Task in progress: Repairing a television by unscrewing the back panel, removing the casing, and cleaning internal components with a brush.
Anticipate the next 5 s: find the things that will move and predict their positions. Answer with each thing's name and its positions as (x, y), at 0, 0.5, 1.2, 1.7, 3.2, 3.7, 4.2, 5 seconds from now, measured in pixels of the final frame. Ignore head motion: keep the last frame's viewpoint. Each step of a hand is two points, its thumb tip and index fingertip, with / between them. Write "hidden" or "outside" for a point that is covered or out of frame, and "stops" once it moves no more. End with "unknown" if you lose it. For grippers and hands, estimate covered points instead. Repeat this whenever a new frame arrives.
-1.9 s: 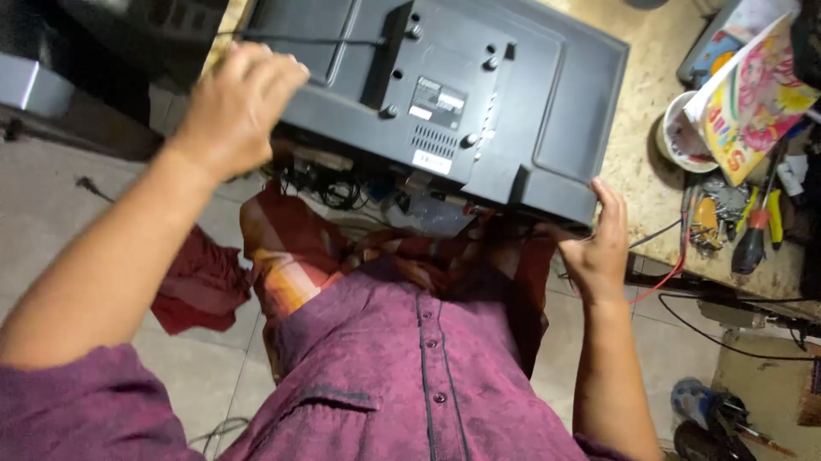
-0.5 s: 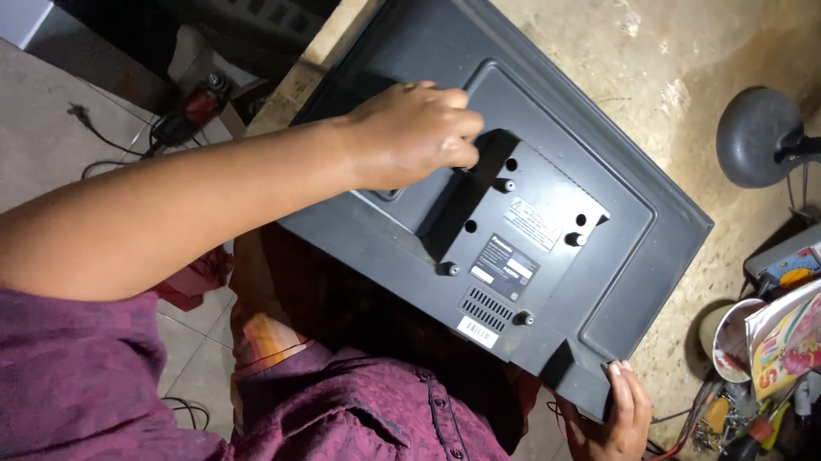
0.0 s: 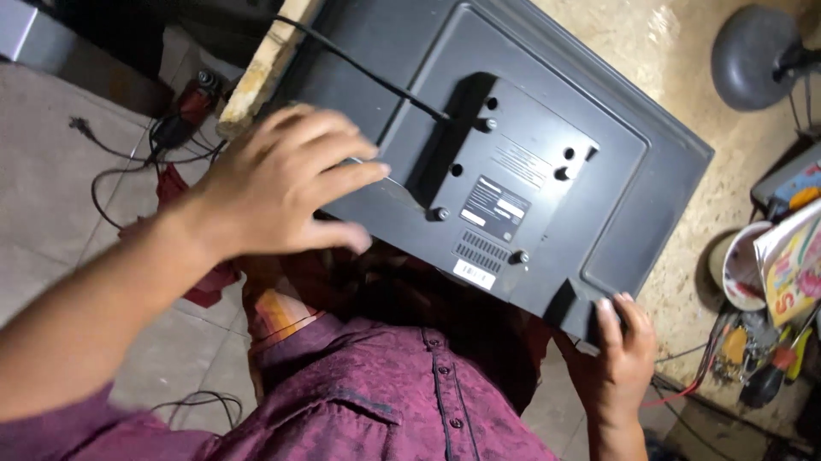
black flat-screen television: (494, 160) (485, 189) (472, 166) (549, 179) (591, 71) (594, 69) (601, 96) (554, 167)
left hand: (373, 246)/(384, 163) (319, 172)/(370, 169) (302, 147)/(336, 150) (333, 100)/outside outside outside unknown
right hand: (562, 329)/(602, 302) (568, 333)/(579, 295) (559, 321)/(588, 297) (718, 319)/outside outside outside outside outside

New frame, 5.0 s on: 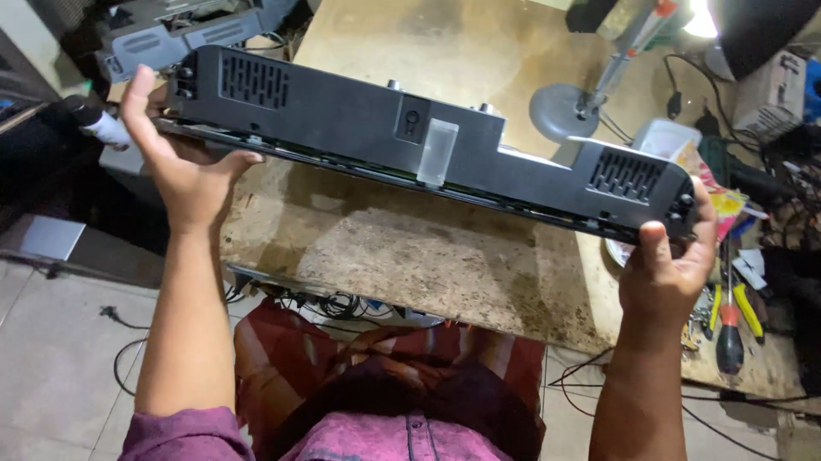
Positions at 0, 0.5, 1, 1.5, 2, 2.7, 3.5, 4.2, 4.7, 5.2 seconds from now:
black flat-screen television: (434, 143) (422, 176) (407, 187) (414, 179) (437, 159) (441, 160) (440, 153) (438, 156) (432, 146) (431, 147)
left hand: (264, 163)/(143, 76) (264, 185)/(156, 119) (263, 199)/(180, 150) (274, 185)/(178, 133) (280, 160)/(158, 101) (273, 169)/(151, 110) (283, 153)/(177, 97) (308, 153)/(239, 88) (349, 174)/(336, 76) (392, 175)/(400, 74)
right hand: (657, 230)/(688, 184) (633, 263)/(675, 222) (608, 292)/(650, 252) (621, 287)/(664, 243) (644, 247)/(678, 197) (643, 233)/(679, 189) (641, 224)/(682, 184) (598, 242)/(665, 185) (577, 214)/(610, 142) (576, 222)/(627, 148)

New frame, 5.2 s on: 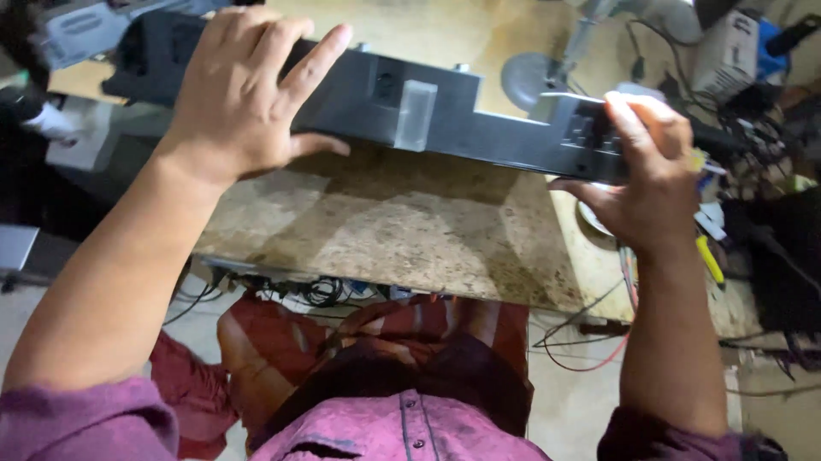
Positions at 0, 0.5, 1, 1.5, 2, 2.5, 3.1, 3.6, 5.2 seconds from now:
black flat-screen television: (398, 109) (367, 133) (383, 182) (383, 192) (372, 178) (367, 182) (369, 169) (367, 192) (367, 192)
colorful cartoon booklet: (656, 161) (656, 161) (656, 161) (656, 161) (656, 161) (656, 161) (656, 161) (636, 183) (668, 166)
long screwdriver with red and black handle: (693, 259) (693, 259) (693, 259) (693, 259) (693, 259) (693, 259) (693, 259) hidden (769, 302)
left hand: (355, 143)/(350, 24) (348, 173)/(337, 77) (350, 246)/(358, 220) (344, 241)/(363, 224) (317, 216)/(354, 205) (303, 245)/(339, 216) (295, 249)/(351, 200) (471, 307)/(478, 266) (567, 215)/(574, 203)
right hand: (555, 181)/(606, 98) (546, 206)/(599, 136) (498, 286)/(516, 255) (488, 298)/(509, 259) (500, 288)/(509, 255) (505, 275)/(501, 255) (491, 304)/(512, 256) (652, 201)/(680, 197) outside

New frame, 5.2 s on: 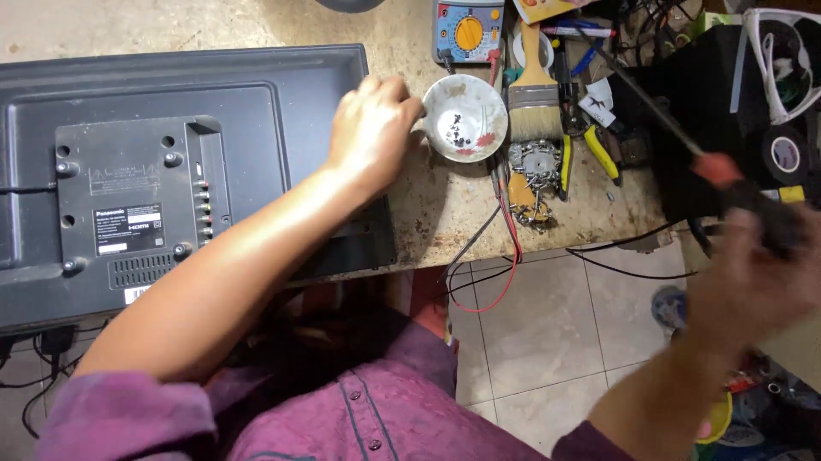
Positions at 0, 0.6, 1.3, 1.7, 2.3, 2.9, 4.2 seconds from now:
long screwdriver with red and black handle: (693, 151) hidden hidden (589, 256) (564, 288) (376, 197) (114, 163)
left hand: (411, 128)/(413, 109) (467, 118)/(462, 111) (498, 116)/(508, 121) (389, 203)/(407, 199) (333, 259)/(351, 255) (235, 266)/(246, 256) (186, 213)/(187, 203)

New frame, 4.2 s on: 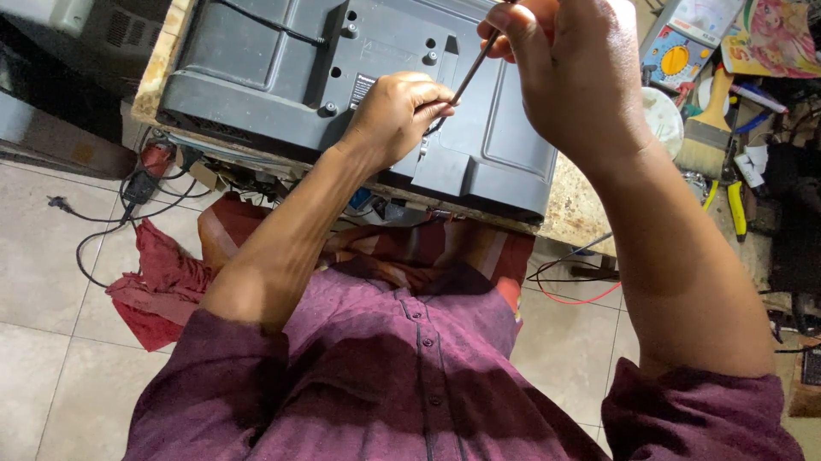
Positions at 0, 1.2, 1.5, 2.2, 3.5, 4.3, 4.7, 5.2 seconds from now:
long screwdriver with red and black handle: (490, 41) (490, 57) (485, 46) outside outside (723, 244) (731, 258) (531, 35)
left hand: (446, 110)/(454, 103) (474, 121)/(475, 90) (463, 110)/(472, 95) (457, 141)/(453, 105) (614, 110)/(610, 78) (576, 138)/(589, 130) (490, 108)/(508, 99) (378, 82)/(403, 92)
right hand: (500, 11)/(502, 17) (478, 21)/(487, 23) (490, 37)/(485, 13) outside outside outside (801, 274)/(766, 268) (506, 43)/(540, 17)

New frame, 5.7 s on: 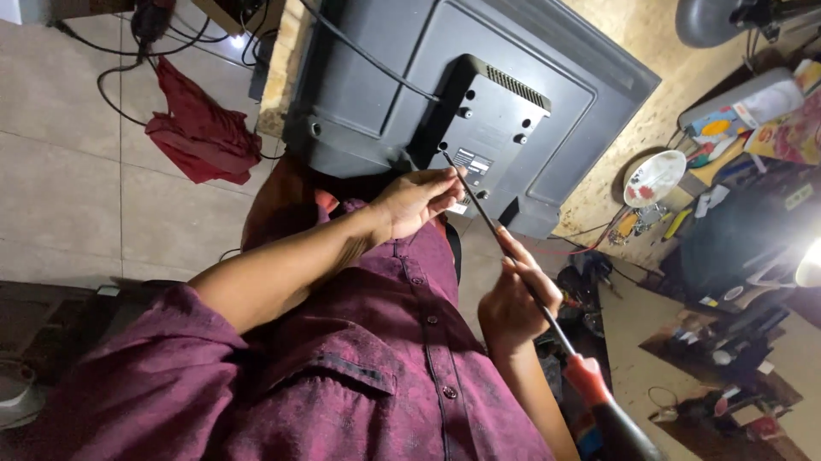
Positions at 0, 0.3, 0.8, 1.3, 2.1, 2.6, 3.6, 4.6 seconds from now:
long screwdriver with red and black handle: (554, 327) (575, 335) (550, 313) (542, 314) (559, 308) (561, 305) (519, 290) (505, 280)
left hand: (456, 175)/(461, 174) (458, 172)/(462, 172) (457, 175)/(459, 177) (425, 173)/(429, 167) (403, 155)/(406, 145) (402, 153)/(403, 144) (469, 203)/(478, 187) (472, 196)/(464, 199)
right hand: (509, 262)/(521, 272) (512, 251)/(522, 260) (499, 230)/(507, 238) (496, 229)/(495, 235) (500, 225)/(497, 224) (501, 225)/(497, 225) (470, 222)/(484, 219) (469, 221)/(478, 214)

